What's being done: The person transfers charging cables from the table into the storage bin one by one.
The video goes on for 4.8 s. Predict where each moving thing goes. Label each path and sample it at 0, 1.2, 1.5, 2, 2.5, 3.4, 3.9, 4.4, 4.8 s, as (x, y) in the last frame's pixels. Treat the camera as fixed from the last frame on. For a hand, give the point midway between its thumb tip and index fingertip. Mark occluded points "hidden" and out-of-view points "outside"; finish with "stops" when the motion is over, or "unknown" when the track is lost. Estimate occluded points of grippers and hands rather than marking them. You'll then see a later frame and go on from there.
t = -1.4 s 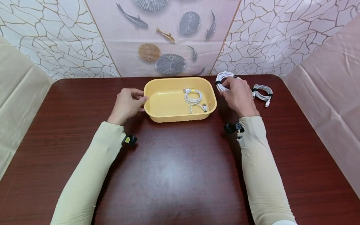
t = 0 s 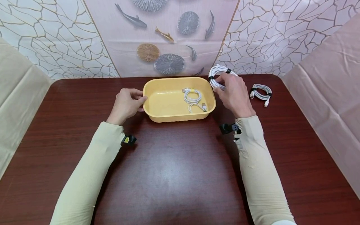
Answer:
large white coiled cable: (223, 77) (214, 77) (211, 79) (207, 80) (202, 82) (193, 86) (188, 89) (184, 91) (182, 93)
right hand: (219, 85) (210, 86) (207, 88) (204, 90) (199, 92) (190, 98) (186, 100) (183, 102) (181, 104)

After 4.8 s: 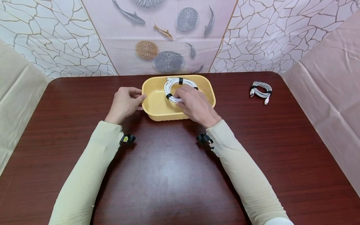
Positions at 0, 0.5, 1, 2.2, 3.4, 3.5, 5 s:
large white coiled cable: (181, 91) (177, 92) (174, 93) (172, 94) (170, 95) (170, 95) (167, 99)
right hand: (180, 102) (177, 103) (174, 104) (173, 105) stops

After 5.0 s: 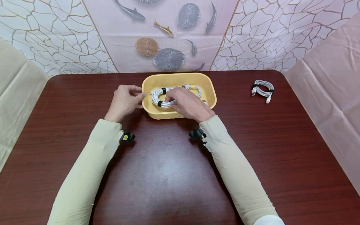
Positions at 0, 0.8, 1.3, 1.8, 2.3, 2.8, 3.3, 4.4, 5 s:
right hand: (173, 106) (172, 108) (170, 108) (169, 109) (170, 109) (171, 109) (172, 109) (176, 100) (181, 94)

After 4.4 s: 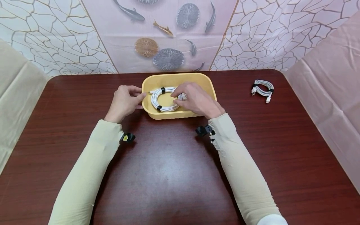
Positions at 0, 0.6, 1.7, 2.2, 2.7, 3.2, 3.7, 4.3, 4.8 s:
right hand: (176, 100) (181, 94) (197, 84) (205, 82) (210, 81) (216, 79) (221, 78) (227, 77) (232, 76)

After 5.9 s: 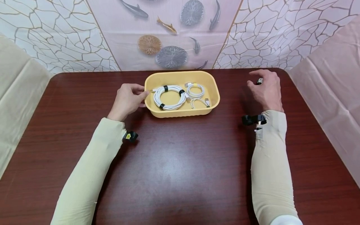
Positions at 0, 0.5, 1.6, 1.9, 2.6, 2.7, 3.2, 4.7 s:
right hand: (252, 76) (260, 78) (262, 86) (261, 89) (262, 90) (262, 90) (261, 90) (258, 89)

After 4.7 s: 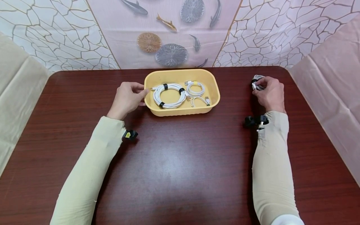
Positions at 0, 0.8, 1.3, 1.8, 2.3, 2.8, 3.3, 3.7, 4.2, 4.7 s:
small grey-white coiled cable: (262, 83) (261, 80) (260, 78) (259, 76) (257, 75) (254, 74) (250, 73) (247, 72) (243, 70) (240, 68)
right hand: (258, 88) (258, 85) (257, 82) (256, 81) (253, 81) (251, 80) (246, 79) (244, 78) (239, 78) (236, 77)

